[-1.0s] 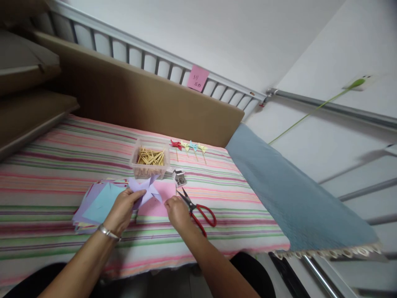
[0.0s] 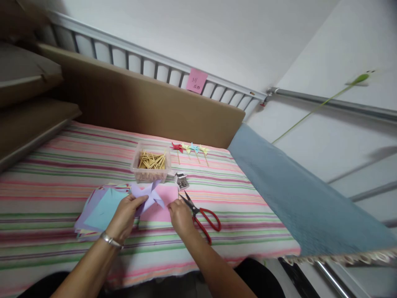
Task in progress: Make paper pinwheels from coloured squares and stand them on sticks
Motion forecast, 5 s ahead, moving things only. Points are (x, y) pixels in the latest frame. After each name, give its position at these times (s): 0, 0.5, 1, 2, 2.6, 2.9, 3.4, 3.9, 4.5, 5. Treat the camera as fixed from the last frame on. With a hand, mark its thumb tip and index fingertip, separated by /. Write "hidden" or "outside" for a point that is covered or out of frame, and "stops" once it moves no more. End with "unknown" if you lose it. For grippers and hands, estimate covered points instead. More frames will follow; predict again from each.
purple paper pinwheel: (149, 195) (149, 195) (151, 195) (150, 195) (153, 197) (155, 198) (155, 200) stops
small metal pin: hidden hidden hidden hidden (169, 197) (160, 202) stops
left hand: (150, 196)/(149, 195) (150, 195)/(149, 195) (151, 196)/(150, 194) (151, 195)/(151, 194) (153, 197)/(153, 197) (155, 198)/(156, 196) (158, 200)/(160, 195) stops
right hand: (170, 207)/(166, 208) (175, 205)/(169, 204) (172, 203)/(167, 204) (174, 201)/(168, 201) (173, 199)/(170, 199) (164, 203)/(160, 204) stops

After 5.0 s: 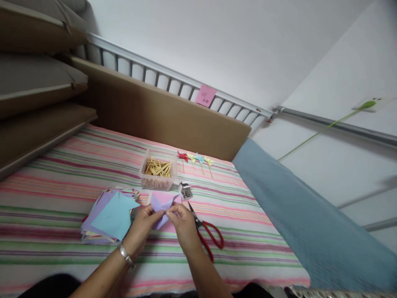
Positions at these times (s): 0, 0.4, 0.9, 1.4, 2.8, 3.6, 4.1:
purple paper pinwheel: (164, 209) (165, 213) (166, 215) (165, 215) (167, 214) (156, 254) (128, 271)
left hand: (167, 209)/(169, 204) (169, 214)/(171, 211) (169, 216)/(170, 213) (170, 216)/(170, 213) (168, 214)/(169, 209) (160, 253)/(159, 249) (129, 269)/(131, 258)
right hand: (169, 213)/(167, 214) (170, 215)/(171, 216) (170, 215)/(171, 217) (170, 216)/(172, 217) (174, 218)/(177, 210) (167, 250)/(167, 242) (199, 263)/(189, 252)

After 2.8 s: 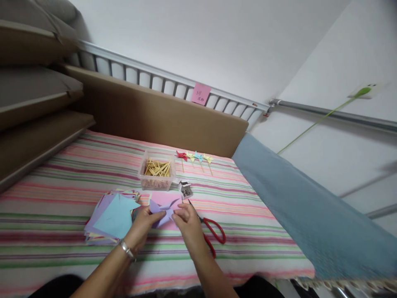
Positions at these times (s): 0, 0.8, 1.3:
purple paper pinwheel: (166, 212) (157, 251) (130, 268)
left hand: (168, 212)/(169, 207) (160, 250)/(160, 246) (131, 266)/(132, 255)
right hand: (173, 216)/(177, 208) (168, 247)/(167, 240) (196, 256)/(187, 247)

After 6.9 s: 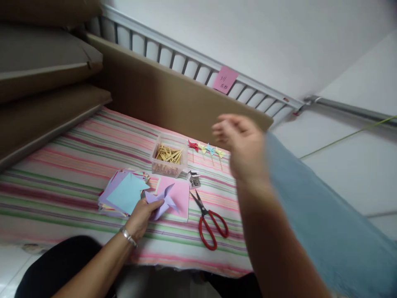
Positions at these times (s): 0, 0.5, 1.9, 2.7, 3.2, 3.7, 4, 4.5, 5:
purple paper pinwheel: (163, 201) (166, 201) (171, 222) (167, 222) (167, 220) stops
wooden stick: hidden hidden (179, 208) (175, 213) (173, 213) stops
left hand: (165, 200)/(164, 199) (169, 197)/(170, 198) (172, 219)/(174, 219) (163, 218)/(167, 218) stops
right hand: (206, 132)/(202, 128) (170, 149)/(172, 150) (183, 212)/(178, 210) (177, 217)/(176, 216) (178, 220)/(176, 219) stops

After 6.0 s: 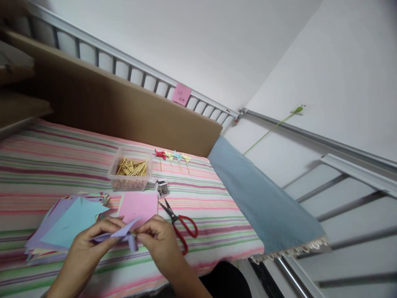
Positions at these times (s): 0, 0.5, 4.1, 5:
purple paper pinwheel: (123, 233) (120, 221) (201, 162) (201, 162)
wooden stick: (136, 234) (139, 237) (202, 170) (202, 170)
light blue paper square: (74, 223) (74, 223) (74, 223) (87, 222)
left hand: (121, 234)/(121, 236) (122, 223)/(117, 214) (114, 277)/(133, 258) (77, 229)/(70, 215)
right hand: (138, 236)/(134, 234) (147, 244)/(142, 240) (208, 215)/(207, 213) (210, 232)/(208, 226)

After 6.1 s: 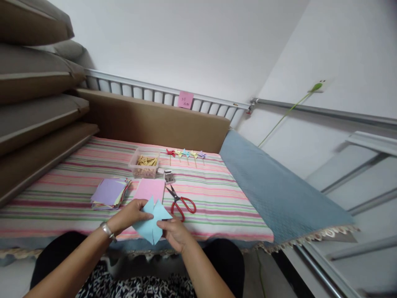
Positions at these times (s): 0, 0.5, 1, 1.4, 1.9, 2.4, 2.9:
light blue paper square: (153, 221) (156, 213) (153, 216) stops
left hand: (154, 217)/(153, 214) (154, 215)/(155, 211) (155, 219)/(156, 215) (153, 217)/(154, 215) (153, 217)/(148, 221) (155, 219)/(153, 219) (154, 217)/(153, 219)
right hand: (157, 223)/(153, 215) (159, 214)/(162, 207) (160, 223)/(160, 211) (155, 227)/(157, 216) (158, 223)/(159, 222) (158, 222)/(159, 222) (157, 224)/(157, 224)

